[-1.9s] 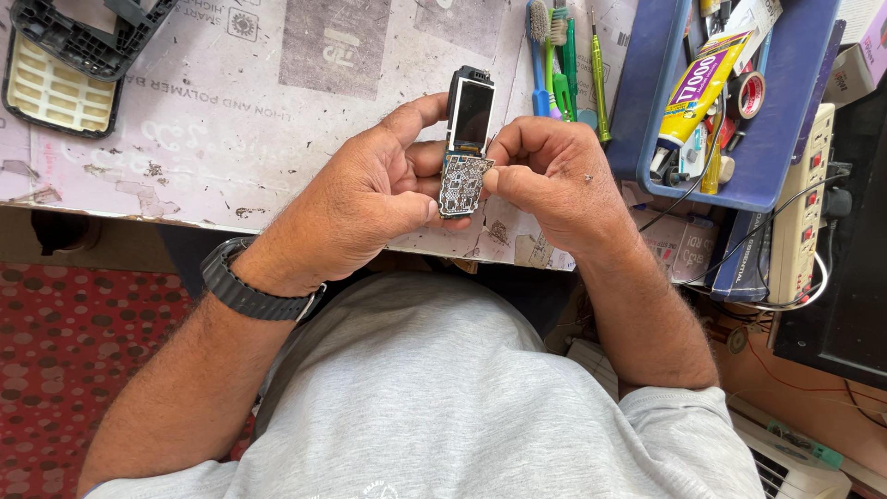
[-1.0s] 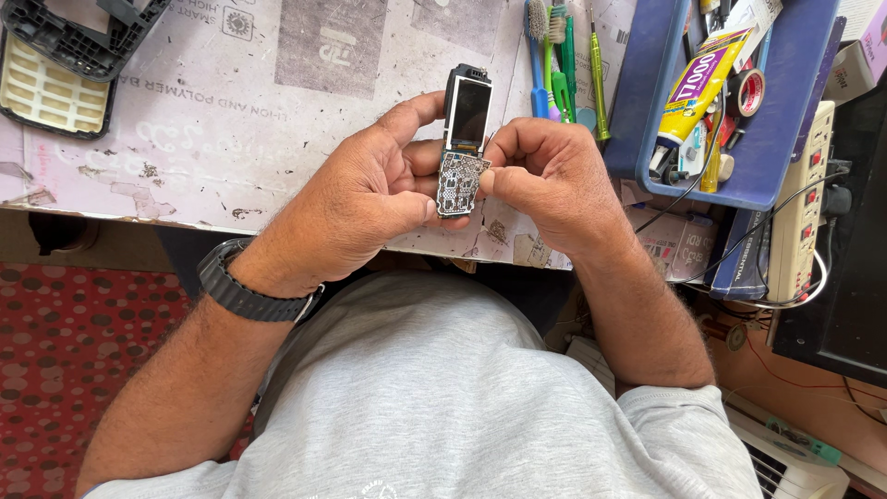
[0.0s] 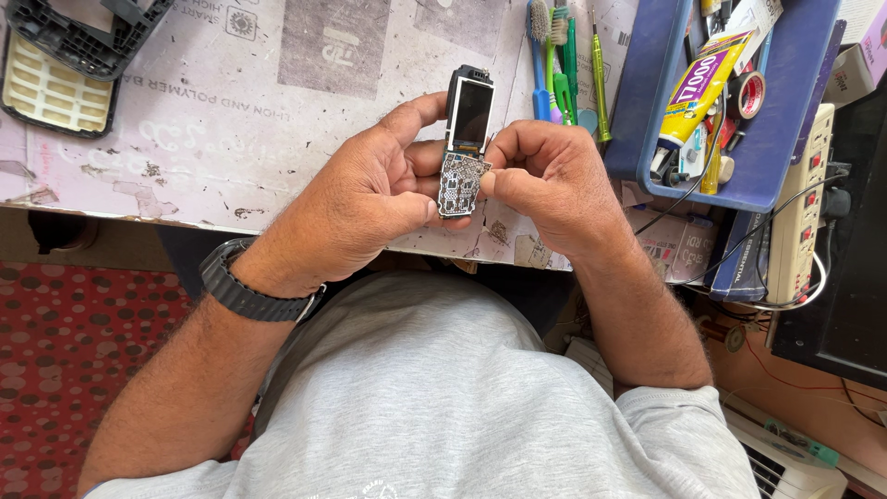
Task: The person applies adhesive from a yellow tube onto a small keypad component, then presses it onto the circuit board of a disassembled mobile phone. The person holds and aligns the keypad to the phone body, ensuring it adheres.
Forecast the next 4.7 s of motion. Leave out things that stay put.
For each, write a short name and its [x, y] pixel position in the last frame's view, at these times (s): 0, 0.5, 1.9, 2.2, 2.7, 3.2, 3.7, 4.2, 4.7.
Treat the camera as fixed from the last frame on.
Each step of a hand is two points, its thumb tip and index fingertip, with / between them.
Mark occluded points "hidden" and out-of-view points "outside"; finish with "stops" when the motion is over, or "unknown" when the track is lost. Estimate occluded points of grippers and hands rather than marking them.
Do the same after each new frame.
left hand: [445, 203]/[468, 97] [441, 203]/[466, 94] [440, 202]/[463, 96] [438, 201]/[465, 98] [437, 184]/[458, 98] [438, 183]/[455, 97] [438, 180]/[454, 96] [429, 173]/[456, 95] [433, 183]/[452, 94]

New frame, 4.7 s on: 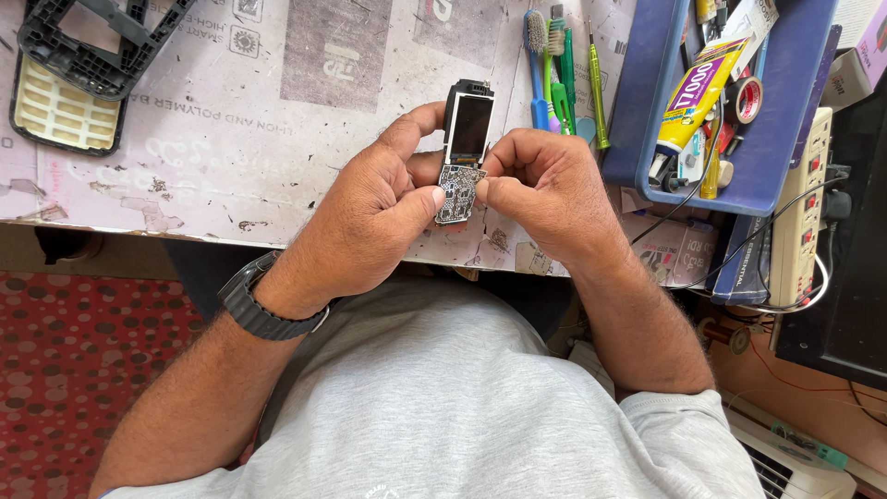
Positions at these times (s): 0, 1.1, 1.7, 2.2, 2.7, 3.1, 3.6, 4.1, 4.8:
phone circuit board with screen: [464, 152] [462, 153] [458, 149] [457, 147] [455, 150] [453, 155] [449, 149] stops
keypad dome sheet: [459, 194] [455, 196] [454, 192] [452, 189] [448, 191] [443, 196] [443, 192] stops
left hand: [437, 197]/[455, 110] [430, 196]/[449, 116] [432, 187]/[452, 106] [435, 194]/[452, 105] [434, 194]/[452, 107] [434, 183]/[453, 120] [432, 175]/[452, 120] [429, 174]/[451, 122] [432, 167]/[451, 118]
right hand: [482, 189]/[484, 183] [486, 205]/[485, 191] [488, 222]/[505, 178] [448, 264]/[451, 203] [447, 251]/[461, 180] [434, 257]/[448, 181] [437, 246]/[453, 175] stops

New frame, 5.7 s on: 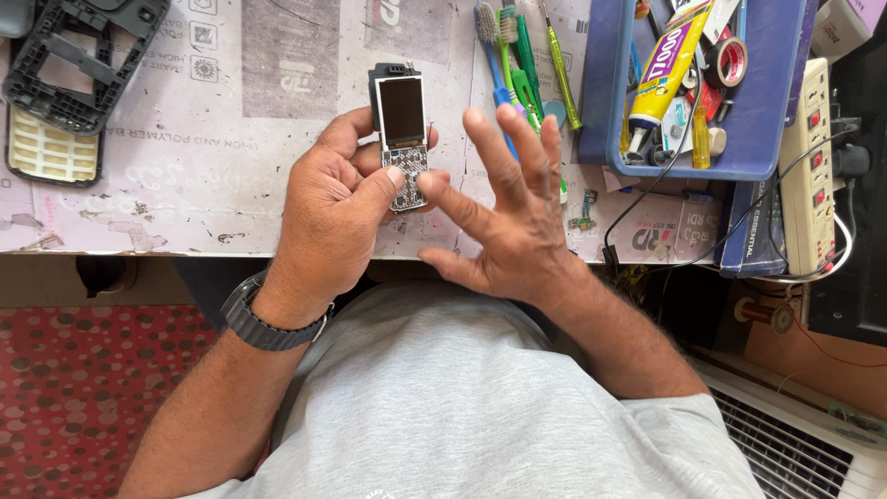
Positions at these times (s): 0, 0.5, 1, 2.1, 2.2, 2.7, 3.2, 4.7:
left hand: [393, 168]/[401, 112] [390, 168]/[397, 112] [394, 166]/[403, 112] [386, 174]/[387, 114] [387, 176]/[388, 117] [375, 173]/[394, 110] [378, 192]/[397, 107] [369, 197]/[388, 112]
right hand: [417, 263]/[416, 185] [409, 275]/[407, 194] [409, 268]/[409, 177] [393, 276]/[399, 175] [394, 270]/[404, 173] [396, 271]/[399, 167] [385, 276]/[377, 166] [478, 165]/[464, 153]

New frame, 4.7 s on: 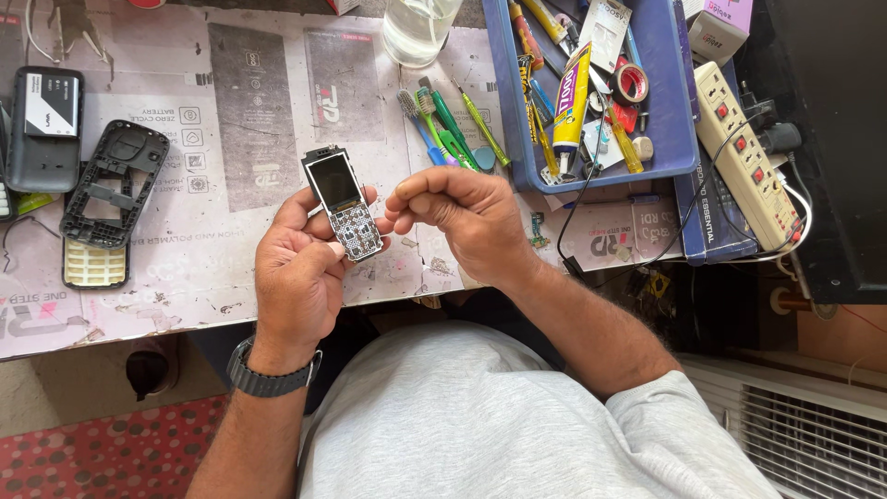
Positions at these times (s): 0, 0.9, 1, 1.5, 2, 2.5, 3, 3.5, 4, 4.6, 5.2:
phone circuit board with screen: [342, 202] [341, 203] [341, 203] [342, 203] [348, 199] [336, 198] [343, 202] [331, 194] [326, 210] [327, 209] [337, 203]
left hand: [335, 249]/[340, 180] [333, 251]/[338, 180] [332, 251]/[337, 180] [334, 252]/[337, 181] [338, 230]/[342, 178] [331, 220]/[338, 182] [335, 222]/[340, 180] [327, 218]/[332, 176] [300, 221]/[327, 177] [327, 229]/[321, 194] [340, 224]/[328, 184]
right hand: [415, 205]/[403, 198] [430, 181]/[426, 199] [440, 174]/[433, 203] [427, 182]/[429, 203] [380, 233]/[392, 192] [378, 214]/[381, 194] [373, 200]/[370, 185] [368, 221]/[373, 192] [371, 225]/[383, 200] [361, 227]/[355, 196] [357, 218]/[352, 207]

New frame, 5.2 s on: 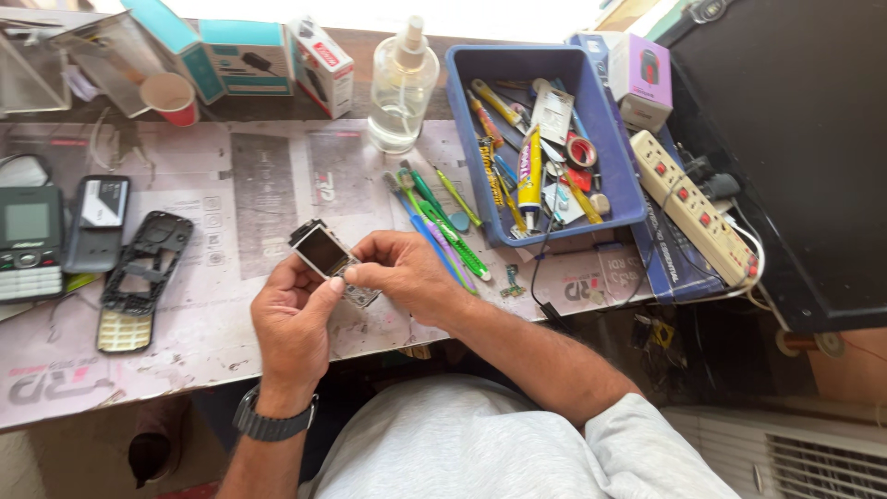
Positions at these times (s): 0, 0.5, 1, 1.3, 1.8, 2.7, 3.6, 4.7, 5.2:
phone circuit board with screen: [334, 263] [345, 262] stops
right hand: [352, 275]/[347, 266] [360, 267]/[356, 263] stops

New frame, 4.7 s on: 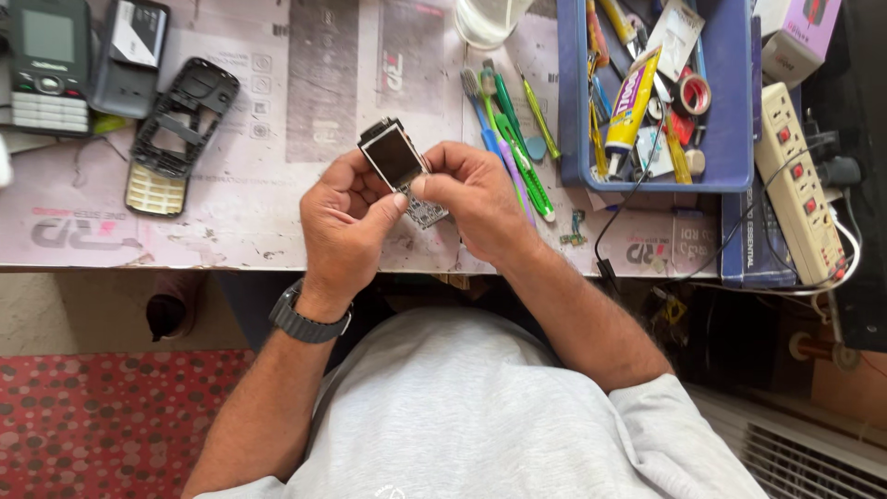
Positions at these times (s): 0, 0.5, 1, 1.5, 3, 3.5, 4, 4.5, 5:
right hand: [421, 185]/[415, 179] [423, 180]/[415, 176] [421, 198]/[423, 190] [424, 196]/[425, 188] [443, 208]/[432, 181] [435, 210]/[427, 183] [423, 205]/[426, 185] [420, 186]/[430, 187] [419, 185]/[427, 186]

